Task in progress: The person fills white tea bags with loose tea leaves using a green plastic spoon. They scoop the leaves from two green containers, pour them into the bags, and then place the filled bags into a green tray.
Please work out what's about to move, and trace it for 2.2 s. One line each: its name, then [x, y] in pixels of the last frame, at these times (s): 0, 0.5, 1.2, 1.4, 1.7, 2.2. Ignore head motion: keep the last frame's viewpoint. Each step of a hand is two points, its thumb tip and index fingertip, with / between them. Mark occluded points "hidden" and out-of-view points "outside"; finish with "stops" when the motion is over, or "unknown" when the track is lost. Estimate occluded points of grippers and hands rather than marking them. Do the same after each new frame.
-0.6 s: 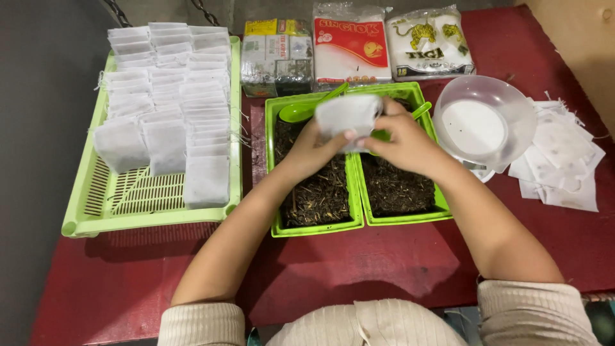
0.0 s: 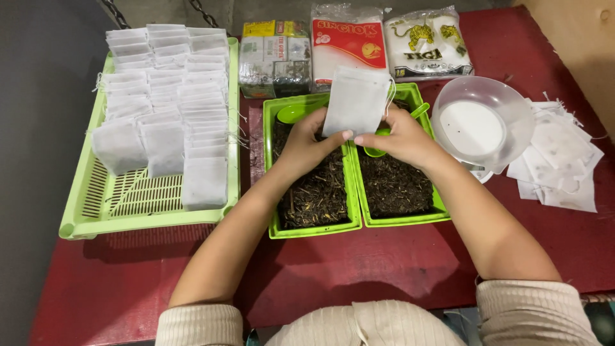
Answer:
white tea bag: [357, 102] [355, 112] [325, 86] [330, 88] [321, 78] [291, 89]
left hand: [351, 133]/[346, 117] [348, 134]/[346, 123] [324, 109]/[322, 104] [324, 110]/[325, 103] [318, 103]/[315, 96] [301, 98]/[292, 93]
right hand: [358, 140]/[353, 126] [352, 144]/[345, 122] [387, 111]/[393, 91] [385, 111]/[391, 92] [381, 112]/[388, 93] [376, 115]/[385, 91]

